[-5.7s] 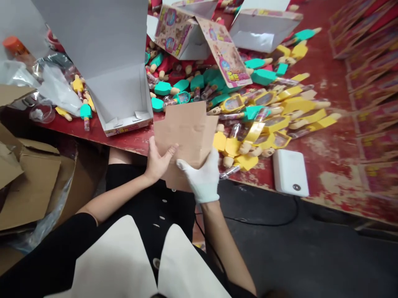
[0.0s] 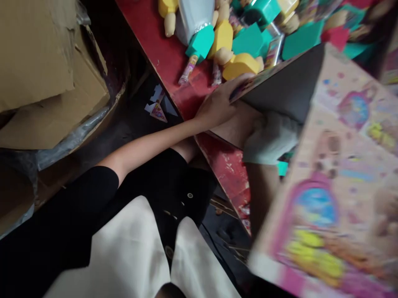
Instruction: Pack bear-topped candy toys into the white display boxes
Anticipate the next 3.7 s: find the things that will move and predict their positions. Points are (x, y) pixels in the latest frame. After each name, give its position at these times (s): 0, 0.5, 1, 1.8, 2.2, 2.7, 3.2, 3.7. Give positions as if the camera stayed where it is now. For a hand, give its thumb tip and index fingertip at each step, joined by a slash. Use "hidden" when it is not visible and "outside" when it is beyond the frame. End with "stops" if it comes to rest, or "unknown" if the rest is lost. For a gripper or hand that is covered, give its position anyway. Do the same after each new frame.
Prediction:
brown cardboard insert: hidden hidden (247, 137) (179, 149) (224, 137) outside (282, 122) (225, 122)
white display box: (305, 141) (321, 117) (343, 85) (187, 70) (293, 21) hidden (383, 6) (367, 13)
red bear candy toy: hidden hidden hidden hidden hidden outside outside (259, 103)

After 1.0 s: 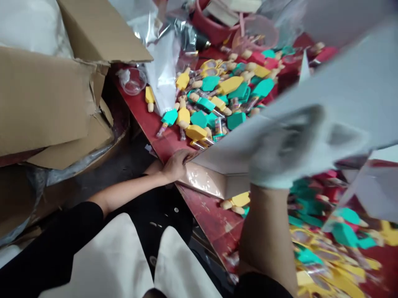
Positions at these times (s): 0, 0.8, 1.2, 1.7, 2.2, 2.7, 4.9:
brown cardboard insert: (204, 179) (141, 174) (168, 169) (210, 161) (194, 161) (184, 161) (187, 157)
white display box: (249, 153) (141, 135) (188, 119) (264, 118) (229, 119) (247, 117) (259, 116)
red bear candy toy: hidden hidden hidden (348, 141) (365, 215) (214, 159) (204, 144)
left hand: (184, 161)/(193, 156) (123, 166)/(115, 160) (162, 158)/(155, 150) (240, 178)/(240, 164) (218, 178)/(228, 163) (189, 182)/(197, 178) (222, 135)/(207, 126)
right hand: (267, 135)/(276, 111) (195, 134)/(188, 123) (273, 149)/(265, 145) (346, 148)/(318, 136) (350, 215)/(365, 189) (207, 164)/(216, 156) (349, 212)/(351, 201)

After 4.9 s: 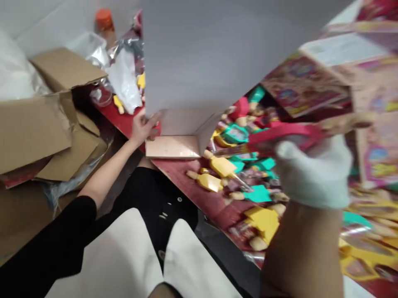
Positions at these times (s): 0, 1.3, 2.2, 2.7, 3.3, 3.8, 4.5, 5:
red bear candy toy: (286, 137) (150, 132) stops
red bear candy toy: hidden (245, 151) (185, 189) (163, 155) (148, 141) stops
green bear candy toy: hidden hidden hidden hidden hidden (276, 134) (176, 159) (164, 129)
left hand: (155, 116)/(152, 115) (188, 161)/(206, 151) (178, 182)/(182, 176) (146, 168)/(139, 153) (152, 156)/(132, 132) (149, 151)/(140, 126) (173, 168)/(168, 148) (169, 168)/(171, 155)
right hand: (267, 142)/(280, 133) (246, 148)/(240, 137) (192, 191)/(187, 172) (166, 162)/(171, 152) (162, 145)/(165, 137) (264, 138)/(283, 139) (186, 159)/(197, 146) (171, 133)/(173, 123)

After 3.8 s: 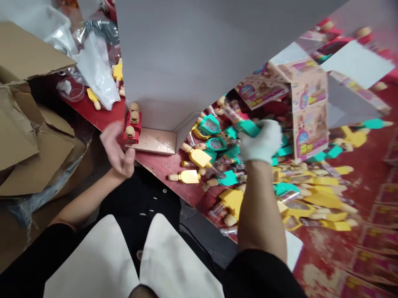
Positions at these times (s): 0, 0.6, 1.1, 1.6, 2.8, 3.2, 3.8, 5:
green bear candy toy: (248, 127) (167, 159) (151, 126) (151, 120) (154, 122) stops
green bear candy toy: hidden hidden hidden hidden (191, 150) (154, 136) stops
green bear candy toy: hidden hidden hidden hidden hidden hidden (237, 150) (191, 174)
left hand: (137, 152)/(125, 126) (160, 166)/(154, 146) (156, 164)/(157, 151) (156, 163)/(159, 152) (151, 164)/(157, 152) (153, 167)/(157, 158) (174, 170)/(178, 153) (170, 175)/(170, 162)
right hand: (237, 131)/(251, 131) (175, 158)/(183, 143) (156, 130)/(157, 120) (154, 120)/(154, 112) (178, 145)/(195, 132) (147, 138)/(162, 131) (226, 151)/(226, 137) (210, 174)/(199, 172)

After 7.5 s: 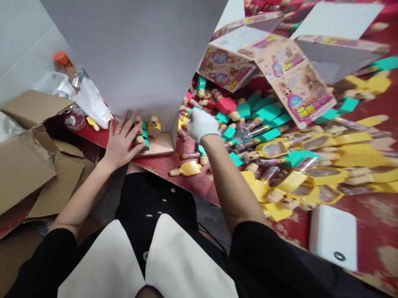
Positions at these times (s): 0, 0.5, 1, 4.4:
yellow bear candy toy: (184, 123) (185, 143) (172, 149) (161, 136)
left hand: (146, 146)/(143, 124) (188, 159)/(186, 156) (164, 165)/(163, 157) (246, 193)/(264, 185)
right hand: (178, 127)/(180, 120) (192, 159)/(190, 150) (174, 150)/(180, 145) (308, 223)/(328, 211)

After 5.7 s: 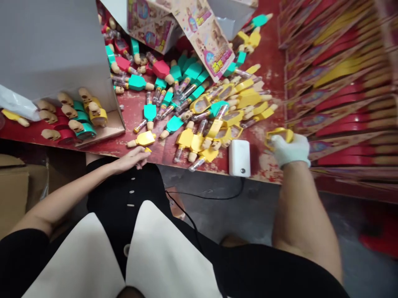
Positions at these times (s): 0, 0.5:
small yellow-capped candy tube: (146, 151) (132, 153)
left hand: (155, 156)/(147, 158) (132, 156)/(134, 155)

